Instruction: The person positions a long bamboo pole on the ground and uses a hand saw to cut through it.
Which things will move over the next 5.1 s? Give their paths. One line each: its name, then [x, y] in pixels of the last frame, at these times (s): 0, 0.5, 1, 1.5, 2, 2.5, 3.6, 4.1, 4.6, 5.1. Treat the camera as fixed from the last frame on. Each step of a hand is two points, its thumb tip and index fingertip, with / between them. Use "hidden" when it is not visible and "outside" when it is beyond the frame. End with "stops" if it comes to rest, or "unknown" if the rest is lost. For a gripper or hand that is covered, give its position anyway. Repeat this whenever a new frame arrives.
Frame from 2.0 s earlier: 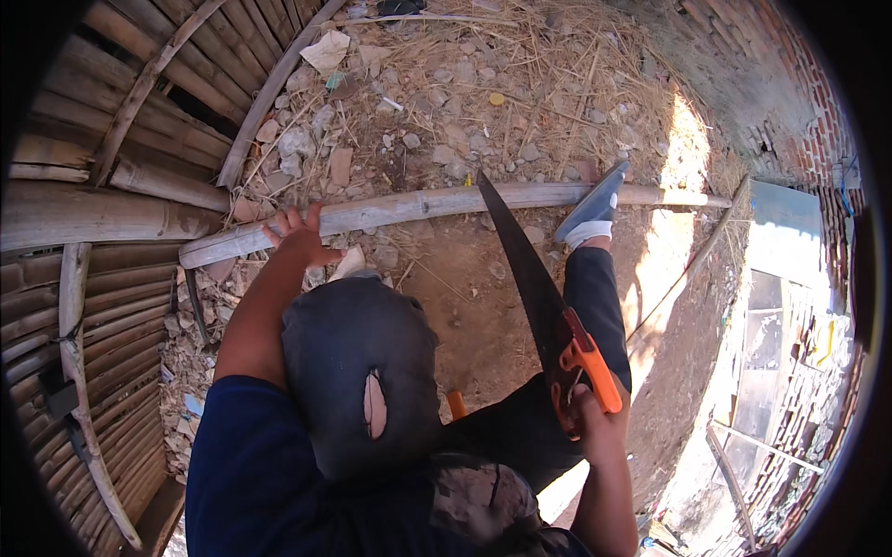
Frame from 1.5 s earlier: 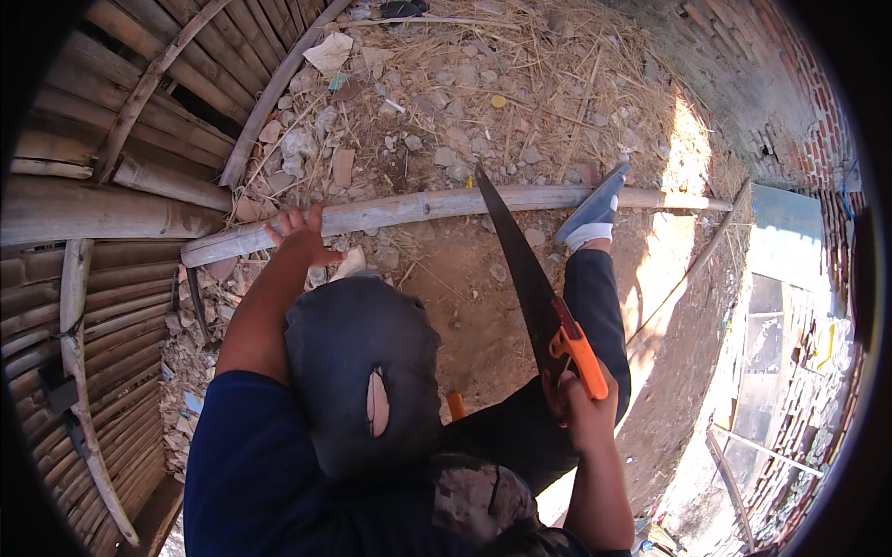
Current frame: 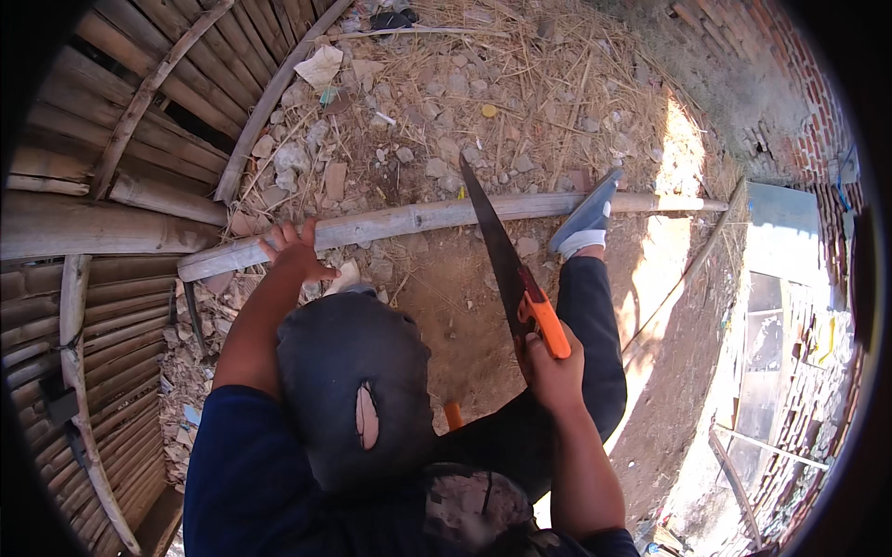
hand saw with orange handle: [516, 276] [532, 378] [550, 340] [526, 310] [523, 307] [522, 312] [510, 283] [486, 316] [510, 249] [509, 247]
right hand: [533, 350]/[534, 346] [559, 441]/[560, 433] [571, 419]/[575, 415] [543, 384]/[543, 376] [534, 376]/[531, 364] [531, 379]/[526, 367] [519, 360]/[517, 351] [482, 404]/[487, 397] [525, 315]/[527, 318] [524, 308]/[527, 317]

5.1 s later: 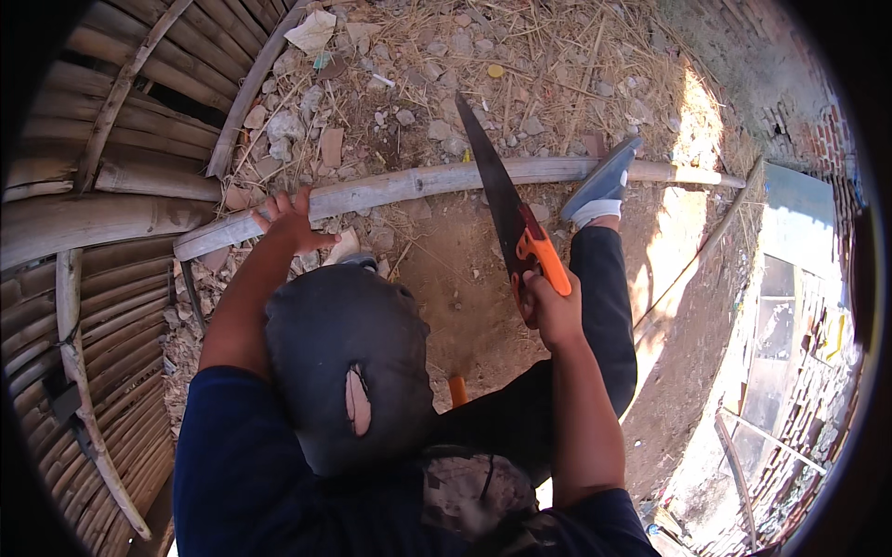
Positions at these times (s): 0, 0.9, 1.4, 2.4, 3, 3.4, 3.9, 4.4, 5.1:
hand saw with orange handle: [513, 213] [520, 282] [523, 284] [521, 292] [517, 259] [516, 285] [526, 284] [515, 247] [525, 282]
right hand: [529, 281]/[532, 290] [528, 351]/[527, 348] [536, 360]/[533, 353] [525, 371]/[525, 366] [524, 332]/[524, 330] [519, 365]/[520, 356] [539, 368]/[538, 360] [528, 334]/[529, 330] [538, 361]/[534, 350]

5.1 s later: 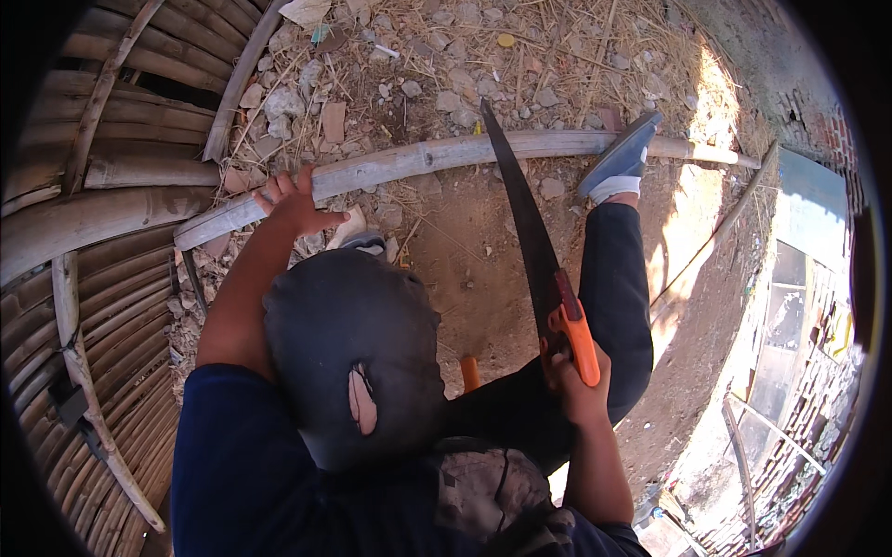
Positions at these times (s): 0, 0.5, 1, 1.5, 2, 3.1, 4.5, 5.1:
hand saw with orange handle: [545, 265] [548, 276] [541, 289] [534, 220] [533, 218] [568, 307] [585, 268] [534, 228]
left hand: [344, 222]/[306, 164] [345, 220]/[306, 164] [342, 218]/[305, 161] [345, 216]/[309, 162] [350, 217]/[311, 163] [336, 206]/[301, 163] [342, 191]/[325, 160] [342, 192]/[325, 161]
right hand: [557, 349]/[553, 337] [562, 372]/[558, 364] [549, 385]/[550, 377] [552, 295]/[558, 299] [547, 297]/[553, 299] [586, 412]/[589, 384] [594, 389]/[596, 370] [545, 312]/[548, 307]

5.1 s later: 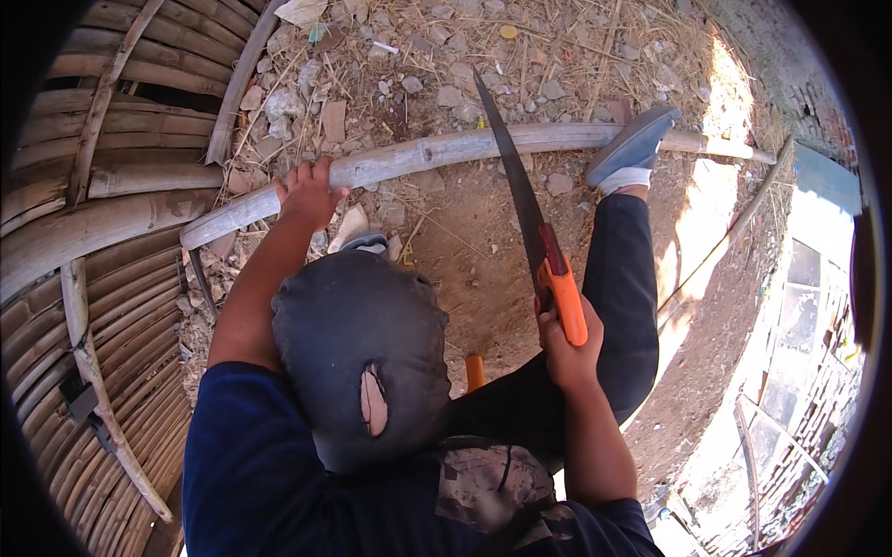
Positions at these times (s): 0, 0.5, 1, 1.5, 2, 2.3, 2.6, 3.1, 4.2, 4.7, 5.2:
hand saw with orange handle: [535, 226] [530, 208] [515, 208] [537, 252] [564, 301] [564, 304] [564, 303] [574, 300] [540, 272] [556, 274] [527, 217]
right hand: [546, 314]/[549, 308] [540, 292]/[542, 290] [523, 300]/[530, 293] [556, 355]/[558, 342] [582, 411]/[582, 390] [582, 413]/[580, 392] [575, 420]/[579, 403] [586, 423]/[590, 401] [551, 369]/[555, 365] [562, 362]/[560, 342] [541, 315]/[543, 310]

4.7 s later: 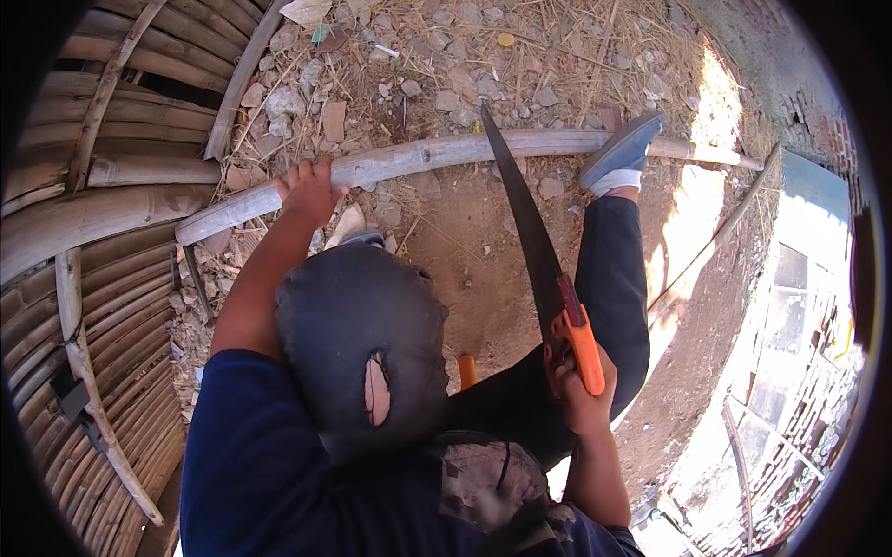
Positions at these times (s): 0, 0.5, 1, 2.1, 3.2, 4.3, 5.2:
hand saw with orange handle: [549, 272] [521, 218] [513, 206] [528, 270] [520, 212] [510, 272] [531, 219]
right hand: [556, 355]/[553, 337] [535, 312]/[536, 307] [521, 292]/[523, 288] [531, 352]/[530, 345] [526, 308]/[528, 301] [502, 365]/[507, 359] [548, 294]/[549, 296]

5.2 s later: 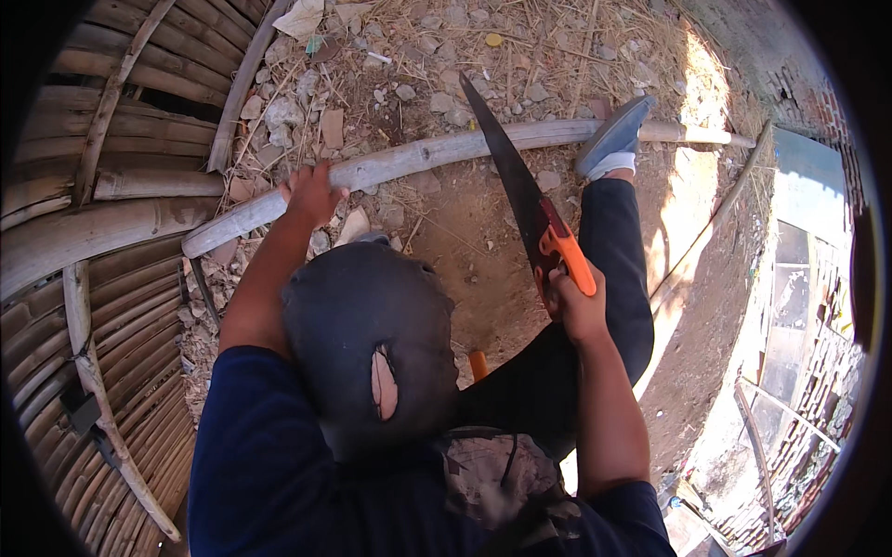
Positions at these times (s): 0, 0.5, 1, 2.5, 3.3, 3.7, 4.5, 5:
hand saw with orange handle: [531, 203] [514, 175] [534, 202] [520, 187] [518, 205] [538, 219] [543, 239] [534, 219]
right hand: [552, 275]/[554, 277] [524, 255]/[524, 254] [550, 278]/[549, 279] [541, 254]/[542, 257] [538, 279]/[543, 280] [554, 305]/[561, 307] [563, 330]/[568, 327] [551, 297]/[556, 300]

